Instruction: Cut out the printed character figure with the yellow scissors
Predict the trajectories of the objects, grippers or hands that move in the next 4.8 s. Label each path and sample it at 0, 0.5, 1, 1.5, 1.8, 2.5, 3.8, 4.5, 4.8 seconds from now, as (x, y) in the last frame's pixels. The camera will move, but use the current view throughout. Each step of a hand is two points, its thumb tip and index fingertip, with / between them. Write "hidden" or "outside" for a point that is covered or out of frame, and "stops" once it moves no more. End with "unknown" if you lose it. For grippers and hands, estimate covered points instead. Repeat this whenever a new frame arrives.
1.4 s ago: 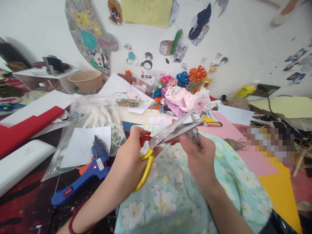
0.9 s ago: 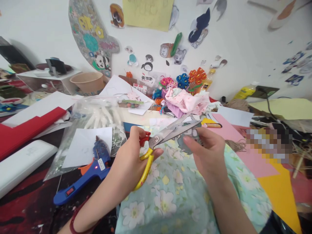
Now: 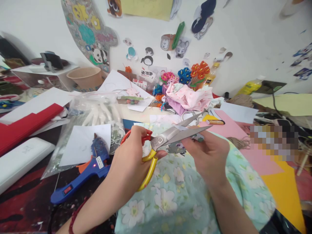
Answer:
printed green-haired paper character: (181, 138) (182, 139) (182, 139) (185, 140) (187, 140) (194, 139) (200, 140) stops
right hand: (182, 136)/(179, 135) (183, 136)/(180, 135) (182, 137)/(180, 135) (183, 137)/(182, 135) (184, 137)/(184, 136) (187, 136)/(190, 143) (188, 136)/(190, 143) stops

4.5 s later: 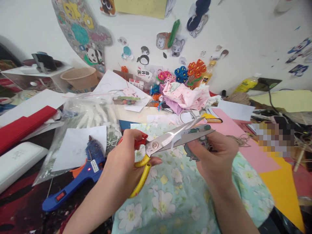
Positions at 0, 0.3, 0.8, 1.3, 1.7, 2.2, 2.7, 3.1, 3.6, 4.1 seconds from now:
yellow and red handled scissors: (154, 146) (154, 146) (154, 146) (154, 146) (153, 145) (152, 142) (148, 141) (135, 130) (157, 119) (140, 109)
printed green-haired paper character: (196, 140) (197, 141) (197, 141) (197, 141) (189, 138) (180, 136) (177, 135) (179, 128) (194, 138) (180, 130)
left hand: (156, 154)/(141, 141) (155, 153)/(142, 140) (154, 152)/(142, 140) (153, 152)/(142, 141) (154, 151)/(142, 141) (155, 148)/(139, 142) (159, 146)/(140, 144) (151, 128)/(135, 133) (186, 138)/(147, 121) (163, 122)/(127, 114)
right hand: (185, 137)/(187, 143) (186, 137)/(187, 144) (186, 137)/(186, 141) (185, 137)/(186, 142) (181, 139)/(183, 141) (177, 138)/(177, 142) (175, 133)/(175, 140) (177, 124)/(178, 130) (183, 146)/(170, 102) (190, 167)/(162, 128)

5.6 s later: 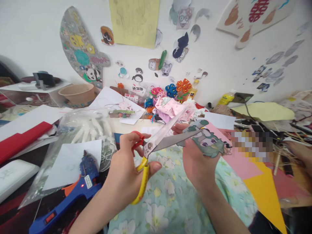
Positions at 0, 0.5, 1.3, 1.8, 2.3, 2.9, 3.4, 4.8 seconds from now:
yellow and red handled scissors: (149, 147) (153, 153) (155, 153) (134, 141) (127, 141) (129, 142) (132, 143) (152, 148)
printed green-haired paper character: (205, 138) (202, 141) (192, 140) (177, 135) (168, 139) (169, 140) (172, 142) (183, 139)
left hand: (157, 156)/(140, 143) (161, 164)/(146, 147) (161, 161)/(147, 148) (143, 145)/(131, 142) (135, 138)/(130, 139) (137, 139)/(130, 140) (140, 141)/(132, 142) (159, 155)/(143, 147)
right hand: (185, 136)/(185, 128) (181, 143)/(179, 132) (174, 146)/(176, 136) (170, 142)/(166, 136) (166, 147)/(165, 149) (168, 149)/(167, 151) (166, 149)/(169, 151) (169, 143)/(173, 137)

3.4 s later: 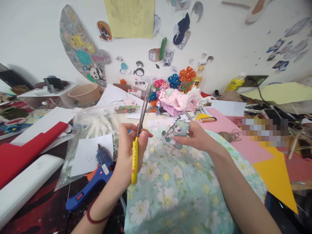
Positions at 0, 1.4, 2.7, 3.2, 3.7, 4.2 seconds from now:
yellow and red handled scissors: (138, 133) (158, 138) (154, 137) stops
printed green-haired paper character: (177, 131) (187, 126) (177, 129) (175, 130) (176, 129) (180, 129)
left hand: (146, 130)/(138, 133) (165, 143)/(149, 137) (164, 142)/(148, 137) (165, 143)/(149, 138) (163, 142)/(149, 139) (160, 142)/(147, 139)
right hand: (172, 138)/(174, 139) (173, 131)/(177, 125) (168, 136)/(168, 143) (166, 138)/(164, 146) (167, 137)/(167, 145) (171, 133)/(169, 139)

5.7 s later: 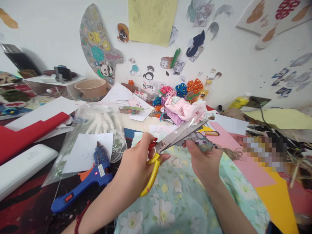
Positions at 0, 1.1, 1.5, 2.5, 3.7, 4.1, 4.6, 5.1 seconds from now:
yellow and red handled scissors: (161, 145) (159, 146) (152, 143) (141, 134) (140, 126) (147, 132) (147, 139) (152, 139)
printed green-haired paper character: (198, 139) (198, 138) (199, 137) (173, 138) (181, 122) (185, 125) (172, 132) (163, 172)
left hand: (162, 152)/(154, 147) (163, 153)/(152, 149) (159, 148)/(146, 146) (161, 139)/(135, 135) (157, 140)/(135, 133) (166, 149)/(142, 137) (160, 140)/(133, 137) (162, 150)/(144, 140)
right hand: (184, 140)/(186, 147) (187, 139)/(189, 149) (187, 139)/(188, 146) (175, 137)/(178, 151) (175, 130)/(168, 140) (176, 134)/(170, 147) (160, 149)/(155, 154) (160, 149)/(159, 148)

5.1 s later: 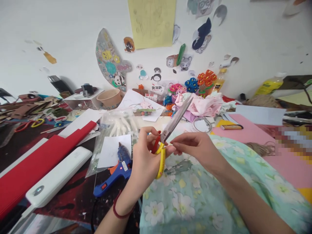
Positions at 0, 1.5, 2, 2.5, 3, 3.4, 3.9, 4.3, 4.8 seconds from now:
yellow and red handled scissors: (164, 136) (160, 136) (166, 141) (172, 144) (171, 143) (171, 144) (171, 144) (162, 140) (169, 140)
printed green-haired paper character: (177, 166) (181, 143) (192, 137) (196, 138) (195, 138) (196, 139) (199, 138) (199, 145) (195, 148)
left hand: (174, 146)/(157, 138) (173, 138)/(156, 135) (174, 149)/(159, 136) (181, 151)/(163, 139) (182, 151)/(162, 140) (181, 151)/(163, 141) (177, 151)/(162, 142) (170, 145)/(157, 138) (185, 146)/(166, 135)
right hand: (172, 145)/(171, 145) (174, 141)/(177, 136) (189, 131)/(190, 132) (190, 136)/(189, 135) (188, 137)/(187, 139) (189, 137)/(187, 138) (191, 138)/(189, 139) (191, 138)/(192, 141) (183, 141)/(184, 139)

